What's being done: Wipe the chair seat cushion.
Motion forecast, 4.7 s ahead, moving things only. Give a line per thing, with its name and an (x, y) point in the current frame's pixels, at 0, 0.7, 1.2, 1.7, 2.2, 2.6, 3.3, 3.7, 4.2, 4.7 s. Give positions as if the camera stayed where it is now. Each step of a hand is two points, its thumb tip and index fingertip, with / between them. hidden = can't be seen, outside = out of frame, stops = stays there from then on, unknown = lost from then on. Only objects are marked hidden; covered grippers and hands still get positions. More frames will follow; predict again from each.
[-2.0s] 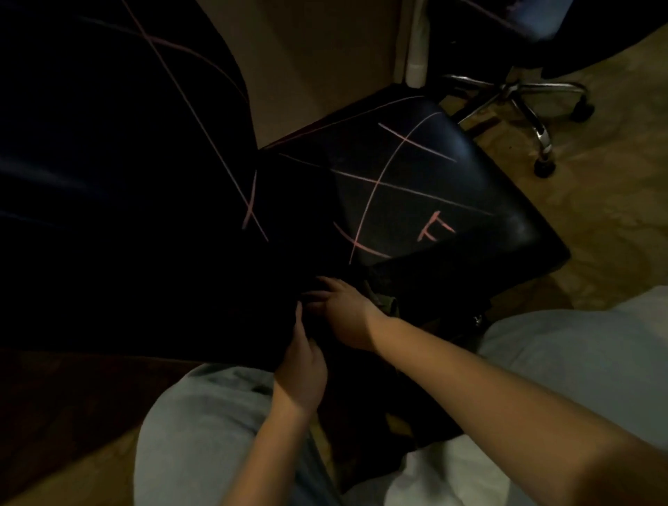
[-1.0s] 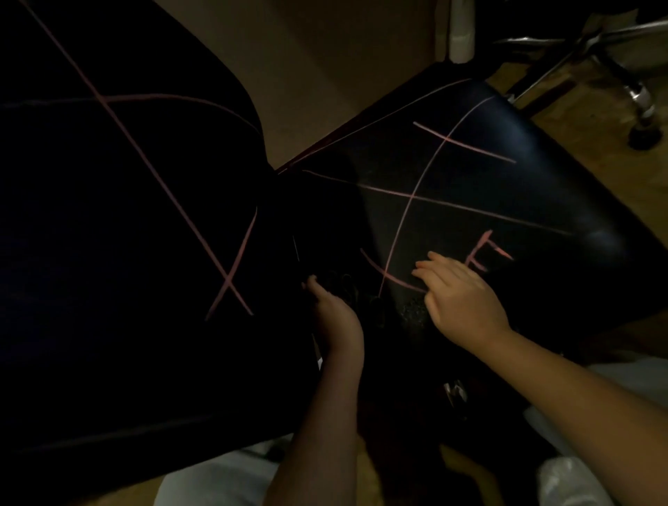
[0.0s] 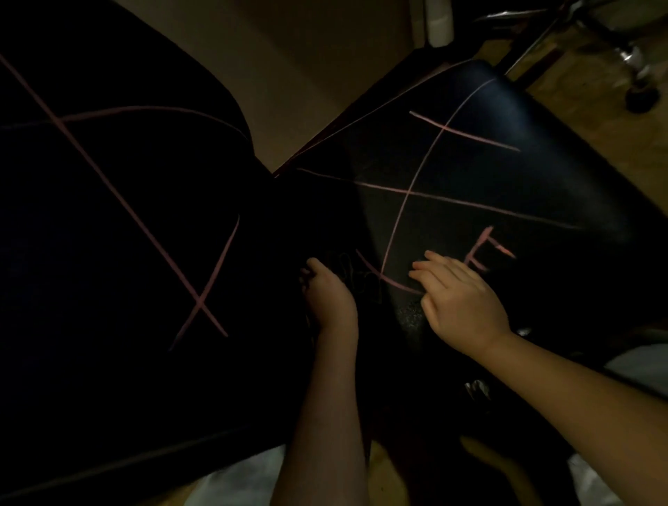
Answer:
black swivel chair with pink markings: (353, 214) (353, 214) (353, 214) (353, 214) (353, 214) (353, 214) (353, 214) (357, 219) (358, 224) (365, 234)
small dark green cloth: (329, 268) (328, 271) (335, 331) (334, 269) (351, 365) (343, 281) (338, 329) (357, 380) (355, 375) (358, 355)
left hand: (324, 274)/(308, 263) (318, 274)/(305, 268) (334, 336)/(318, 322) (331, 278)/(322, 270) (359, 380)/(343, 369) (342, 287)/(329, 279) (340, 344)/(324, 330) (375, 405)/(350, 392) (359, 386)/(338, 371) (359, 369)/(345, 352)
right hand: (429, 293)/(415, 275) (431, 297)/(416, 277) (431, 295)/(415, 276) (429, 290)/(414, 276) (429, 291)/(415, 277) (430, 291)/(414, 276) (431, 297)/(415, 276) (523, 316)/(521, 272) (534, 358)/(544, 285) (542, 405)/(510, 335)

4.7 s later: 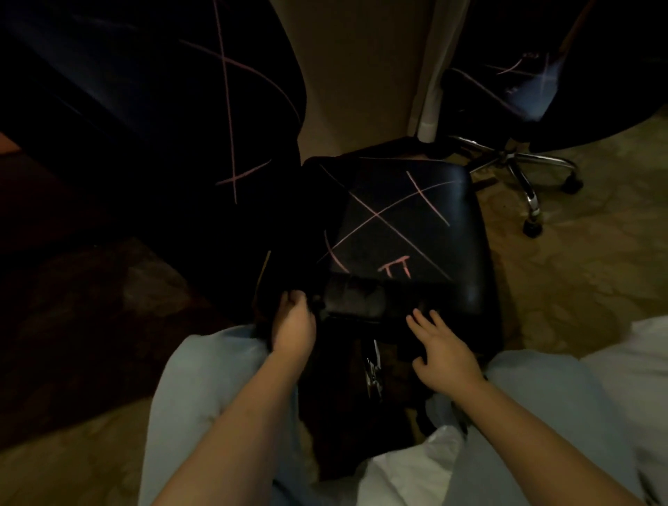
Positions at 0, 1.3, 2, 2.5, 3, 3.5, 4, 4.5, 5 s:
small dark green cloth: (307, 304) (397, 304) (312, 300) (378, 310) (346, 307) (341, 314) (364, 318) (303, 316) (368, 318)
left hand: (305, 312)/(297, 300) (398, 316)/(392, 286) (313, 306)/(304, 295) (372, 331)/(377, 299) (355, 330)/(355, 318) (344, 331)/(344, 313) (369, 326)/(363, 312) (307, 325)/(298, 313) (373, 325)/(366, 315)
right hand: (414, 351)/(408, 308) (423, 345)/(409, 332) (428, 330)/(415, 322) (427, 332)/(415, 323) (427, 335)/(414, 326) (428, 334)/(415, 325) (427, 339)/(414, 331) (427, 331)/(414, 324) (428, 338)/(415, 331)

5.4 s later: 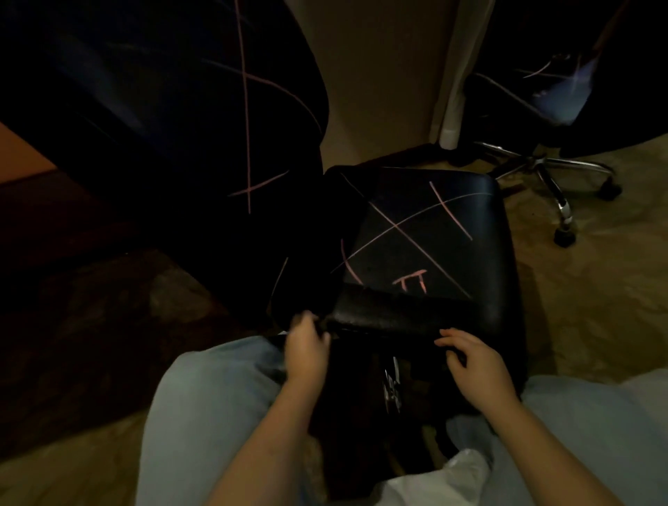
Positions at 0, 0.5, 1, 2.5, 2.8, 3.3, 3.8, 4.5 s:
small dark green cloth: (318, 326) (287, 306) (326, 317) (285, 293) (288, 306) (298, 264) (303, 233) (286, 301)
left hand: (323, 332)/(315, 321) (285, 307)/(277, 300) (328, 328)/(320, 316) (285, 299)/(283, 293) (286, 308)/(285, 308) (296, 267)/(294, 259) (300, 240)/(302, 232) (284, 309)/(280, 296)
right hand: (449, 354)/(434, 345) (450, 345)/(436, 337) (451, 345)/(438, 337) (445, 338)/(432, 332) (463, 350)/(455, 335) (459, 333)/(454, 319) (456, 322)/(447, 314) (445, 349)/(442, 326)

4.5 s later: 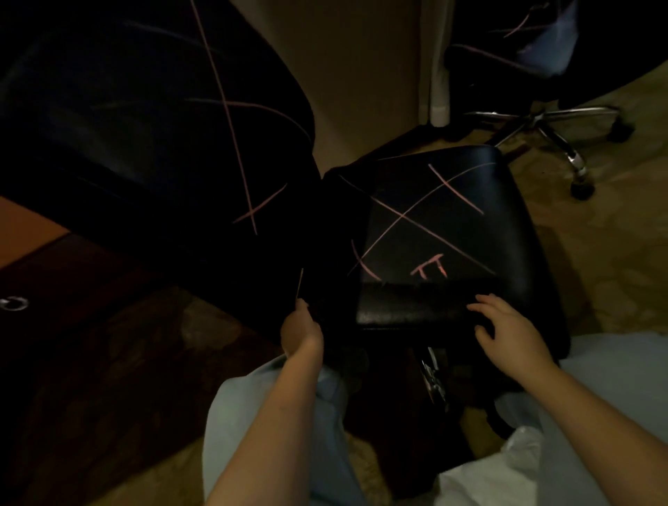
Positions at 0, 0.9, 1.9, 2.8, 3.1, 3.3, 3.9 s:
small dark green cloth: (309, 311) (416, 332) (427, 346) (423, 355) (447, 348) (443, 354) (433, 345)
left hand: (308, 320)/(302, 308) (407, 346)/(409, 325) (435, 363)/(437, 345) (453, 384)/(455, 366) (449, 375)/(441, 359) (444, 366)/(443, 347) (407, 343)/(395, 319)
right hand: (477, 329)/(469, 307) (501, 357)/(511, 301) (488, 369)/(486, 337) (481, 396)/(465, 352) (461, 365)/(453, 331) (452, 365)/(433, 332) (432, 373)/(422, 349)

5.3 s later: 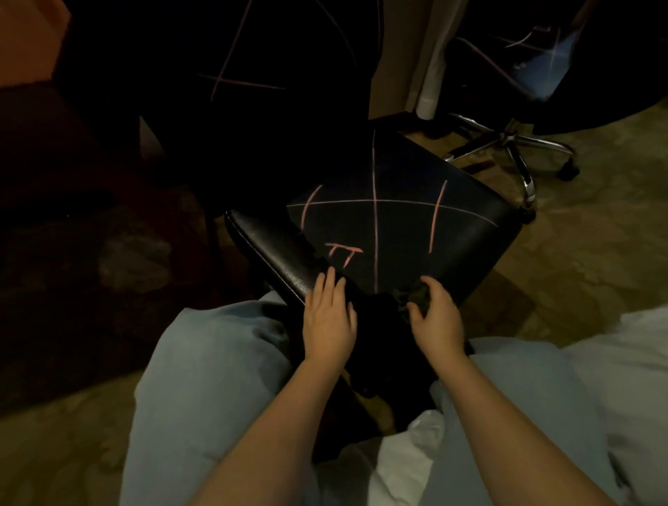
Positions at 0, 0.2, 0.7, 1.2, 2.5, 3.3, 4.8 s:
black swivel chair with pink markings: (350, 190) (351, 188) (360, 193) stops
small dark green cloth: (416, 298) (371, 304) (426, 271) (373, 300) (368, 289) (364, 295) (404, 262)
left hand: (349, 300)/(340, 275) (334, 278)/(322, 259) (340, 280)/(316, 264) (337, 285)/(317, 267) (333, 283)/(312, 266) (333, 283)/(311, 266) (326, 281)/(306, 262)
right hand: (412, 304)/(423, 276) (368, 318)/(367, 288) (433, 281)/(428, 259) (384, 311)/(372, 294) (380, 299)/(366, 285) (381, 306)/(360, 295) (419, 276)/(404, 261)

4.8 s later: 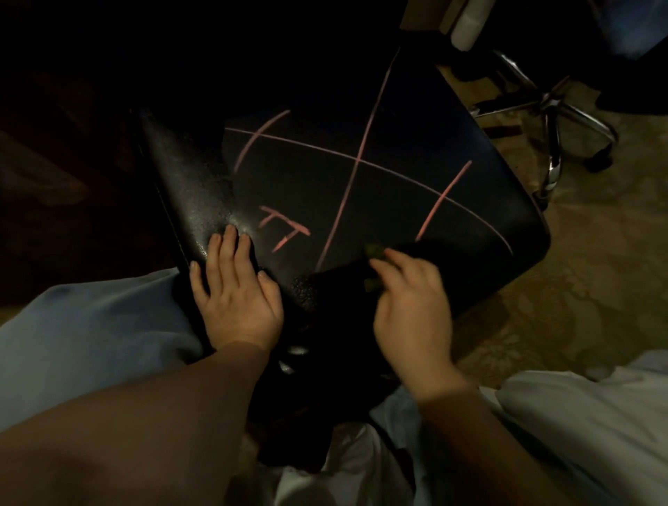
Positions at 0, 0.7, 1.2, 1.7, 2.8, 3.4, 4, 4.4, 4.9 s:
small dark green cloth: (377, 266) (419, 245) (285, 308) (442, 245) (316, 268) (437, 258) (260, 330) (476, 305) (266, 338)
left hand: (258, 271)/(236, 235) (239, 257)/(223, 220) stops
right hand: (393, 294)/(378, 263) (428, 263)/(422, 232) (306, 335)/(281, 304) (451, 261)/(448, 232) (327, 288)/(317, 261) (439, 274)/(434, 241) (272, 358)/(257, 329) (470, 318)/(473, 286) (290, 366)/(265, 340)

